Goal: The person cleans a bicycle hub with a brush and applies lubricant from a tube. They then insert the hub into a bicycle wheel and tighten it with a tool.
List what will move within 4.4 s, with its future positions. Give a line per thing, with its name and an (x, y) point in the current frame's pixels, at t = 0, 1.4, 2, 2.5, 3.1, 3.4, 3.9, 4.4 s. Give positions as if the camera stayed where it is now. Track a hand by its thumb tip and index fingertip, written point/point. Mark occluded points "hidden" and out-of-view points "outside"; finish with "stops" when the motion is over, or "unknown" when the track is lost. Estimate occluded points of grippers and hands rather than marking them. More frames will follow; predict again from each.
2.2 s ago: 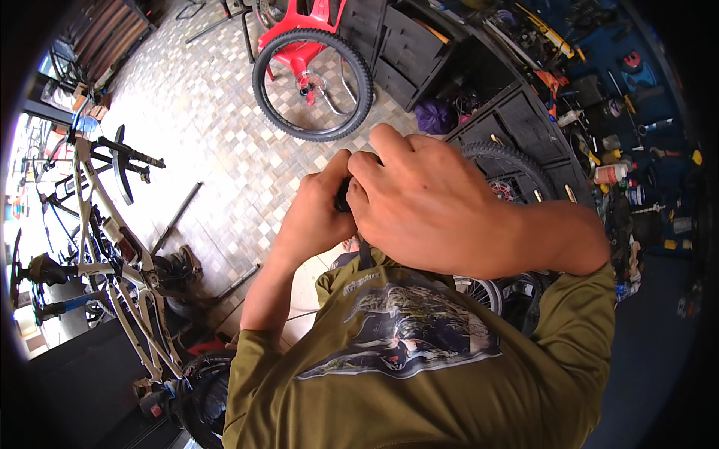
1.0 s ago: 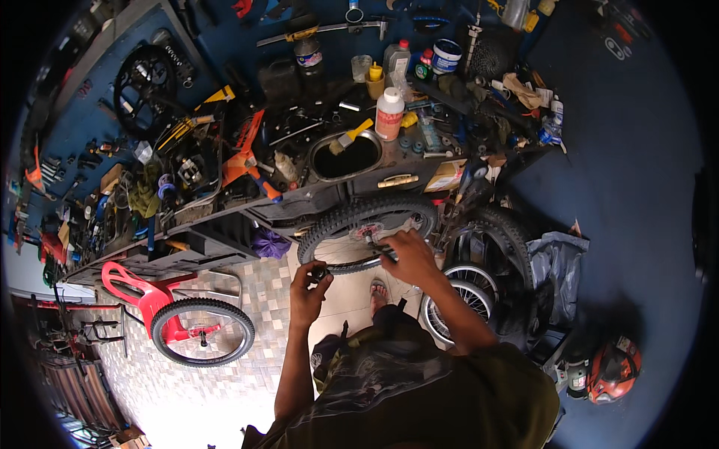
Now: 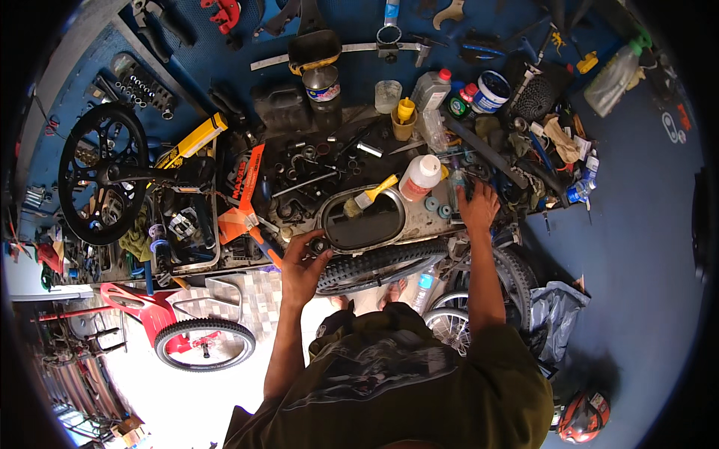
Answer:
black cylindrical freehub body: (317, 246) (323, 242) (316, 245) (304, 252) (314, 240) (316, 241) (323, 243) (336, 240)
shiny silver socket: hidden (335, 239) (357, 202) hidden hidden hidden hidden hidden
small steel socket: hidden hidden hidden hidden (318, 239) (320, 242) (325, 243) (334, 246)
left hand: (330, 253)/(320, 232) (333, 253)/(326, 230) (326, 256)/(316, 234) (314, 264)/(301, 242) (326, 250)/(314, 223) (331, 249)/(320, 221) (327, 254)/(322, 226) (331, 257)/(328, 231)
right hand: (464, 189)/(477, 183) (342, 249)/(340, 232) (350, 186)/(355, 179) (360, 167)/(365, 161) (321, 241)/(326, 231) (324, 241)/(331, 230) (333, 245)/(330, 225) (338, 255)/(339, 230)

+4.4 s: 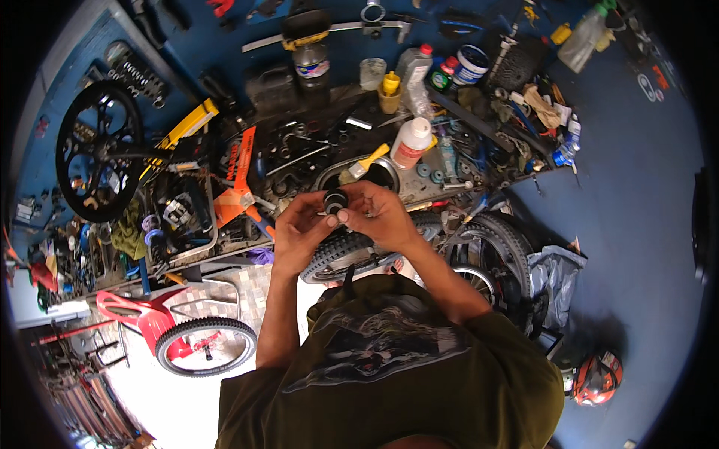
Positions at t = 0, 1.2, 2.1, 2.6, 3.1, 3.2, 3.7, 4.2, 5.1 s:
black cylindrical freehub body: (335, 202) (434, 202) (424, 207) (428, 221) (392, 252) (370, 268) (274, 380) (280, 368) (285, 350)
ball-peen hammer with black handle: (472, 121) (472, 121) (549, 124) (526, 189) (442, 240) (412, 254) (285, 347) (271, 354) (282, 348)
small steel socket: (334, 209) (434, 200) (425, 205) (430, 219) (393, 250) (366, 282) (273, 379) (279, 368) (284, 350)
left hand: (332, 219)/(326, 195) (444, 214)/(440, 195) (434, 216)/(428, 201) (435, 230)/(433, 212) (400, 260)/(391, 244) (379, 275)/(366, 260) (281, 379)/(267, 378) (281, 365)/(277, 369) (288, 348)/(283, 352)
right hand: (339, 216)/(337, 193) (511, 138)/(511, 123) (536, 158)/(541, 152) (515, 188)/(512, 185) (435, 253)/(428, 244) (411, 268)/(403, 257) (286, 356)/(283, 345) (270, 361)/(267, 355) (281, 356)/(277, 350)

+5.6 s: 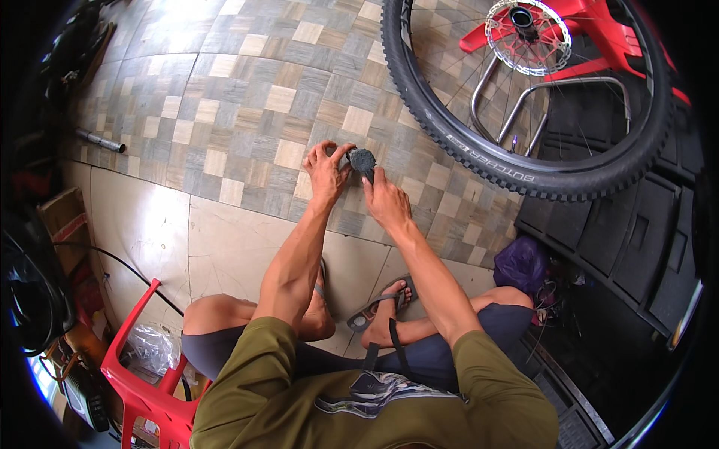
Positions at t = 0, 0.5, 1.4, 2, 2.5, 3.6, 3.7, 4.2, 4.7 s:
black cylindrical freehub body: (347, 159) (351, 155) (349, 155) (349, 154) (351, 152) (356, 149) (365, 151) (397, 150) (454, 147)
ball-peen hammer with black handle: (371, 182) (377, 178) (374, 177) (384, 176) (401, 215) (402, 217) (400, 217) (426, 259) (426, 259)
left hand: (349, 168)/(350, 147) (350, 167)/(349, 147) (350, 165)/(349, 145) (350, 163)/(348, 144) (347, 160)/(351, 151) (337, 139)/(361, 143) (343, 141)/(366, 143) (373, 133)/(386, 141) (429, 160)/(430, 148)
right hand: (364, 178)/(375, 172) (368, 175)/(380, 173) (368, 175)/(379, 174) (376, 174)/(387, 171) (393, 199)/(400, 200) (397, 191)/(406, 193) (399, 194)/(409, 194) (416, 182)/(423, 165) (451, 173)/(471, 143)

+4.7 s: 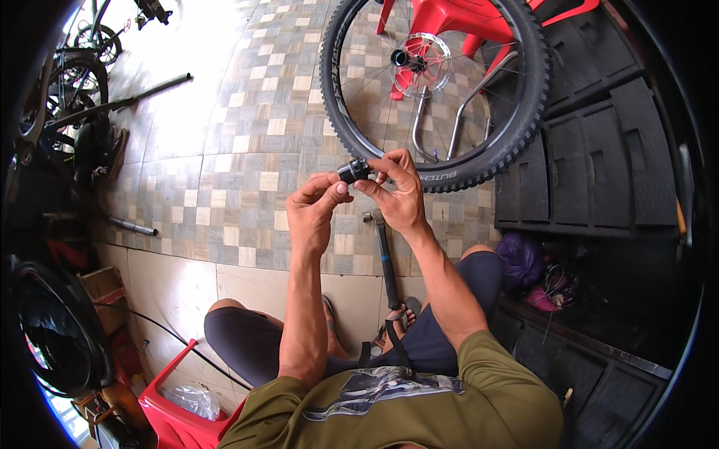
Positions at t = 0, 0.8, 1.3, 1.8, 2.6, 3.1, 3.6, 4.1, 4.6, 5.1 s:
black cylindrical freehub body: (353, 172) (389, 169) (371, 169) (471, 197) hidden hidden hidden hidden hidden hidden
ball-peen hammer with black handle: (385, 256) (385, 256) (385, 255) (403, 291) outside hidden outside hidden hidden hidden
left hand: (339, 184)/(341, 178) (393, 184)/(376, 150) (382, 180)/(367, 156) (487, 209)/(465, 178) unknown
right hand: (354, 187)/(364, 165) (407, 171)/(386, 171) (378, 239)/(399, 228) (393, 291)/(394, 298) outside unknown

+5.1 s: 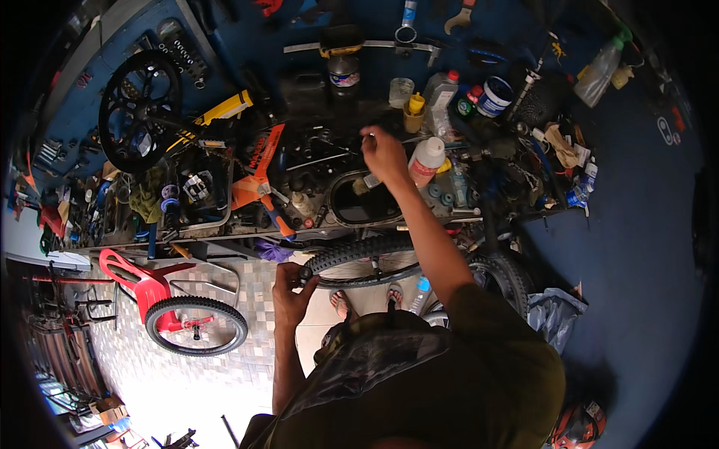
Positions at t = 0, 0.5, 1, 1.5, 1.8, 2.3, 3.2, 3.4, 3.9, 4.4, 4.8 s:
black cylindrical freehub body: (302, 275) (269, 322) (257, 297) (259, 296) (255, 276) (298, 230) (355, 287) (356, 304) (354, 325) (360, 307) (349, 294)
thin dark metal tool: hidden hidden hidden hidden (363, 145) (347, 257) hidden hidden hidden hidden hidden
left hand: (317, 278)/(299, 271) (282, 319)/(267, 317) (266, 298)/(254, 294) (256, 296)/(254, 291) (244, 276)/(250, 267) (276, 229)/(303, 214) (385, 290)/(362, 277) (397, 305)/(369, 302) (395, 321)/(374, 329) (391, 303)/(369, 320) (385, 290)/(364, 302)
right hand: (366, 142)/(365, 134) (370, 118)/(367, 113) (369, 121)/(369, 114) (373, 100)/(380, 99) (374, 133)/(366, 127) (362, 263)/(355, 265) (364, 295)/(356, 292) (366, 298)/(352, 290) (361, 313)/(354, 312) (363, 319)/(358, 322) (364, 296)/(359, 304)

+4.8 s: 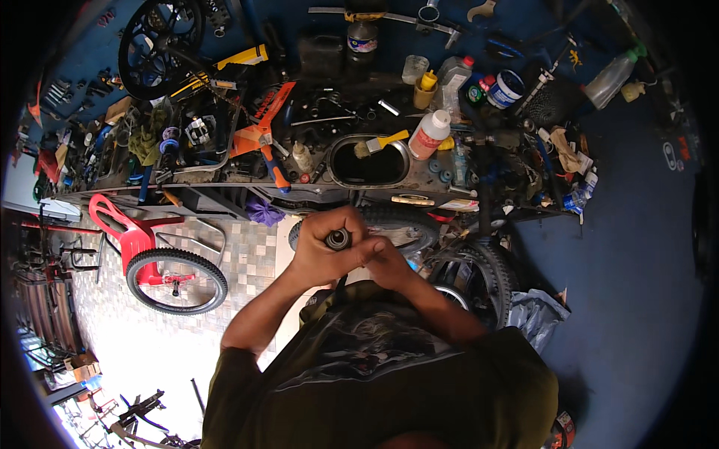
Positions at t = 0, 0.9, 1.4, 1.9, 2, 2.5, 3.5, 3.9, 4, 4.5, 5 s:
black cylindrical freehub body: (338, 238) (344, 237) (347, 248) (331, 222) (335, 218) (354, 266) (338, 225) (332, 215) (333, 213) (347, 208) (359, 207)
thin dark metal tool: hidden hidden hidden hidden hidden hidden hidden hidden hidden (374, 212) (411, 222)
left hand: (376, 240)/(353, 249) (377, 259)/(361, 241) (388, 247)/(366, 242) (324, 248)/(347, 220) (333, 242)/(346, 218) (401, 276)/(370, 272) (381, 225)/(354, 228) (373, 215)/(350, 217) (375, 212)/(356, 209) (371, 218)/(362, 200) (387, 201)/(369, 194)
right hand: (352, 250)/(345, 259) (354, 242)/(353, 239) (357, 253)/(351, 244) (355, 232)/(353, 234) (355, 230)/(354, 231) (357, 264)/(356, 261) (354, 233)/(346, 241) (357, 221)/(355, 228) (363, 216)/(367, 220) (396, 227)/(381, 207) (434, 249)/(440, 234)

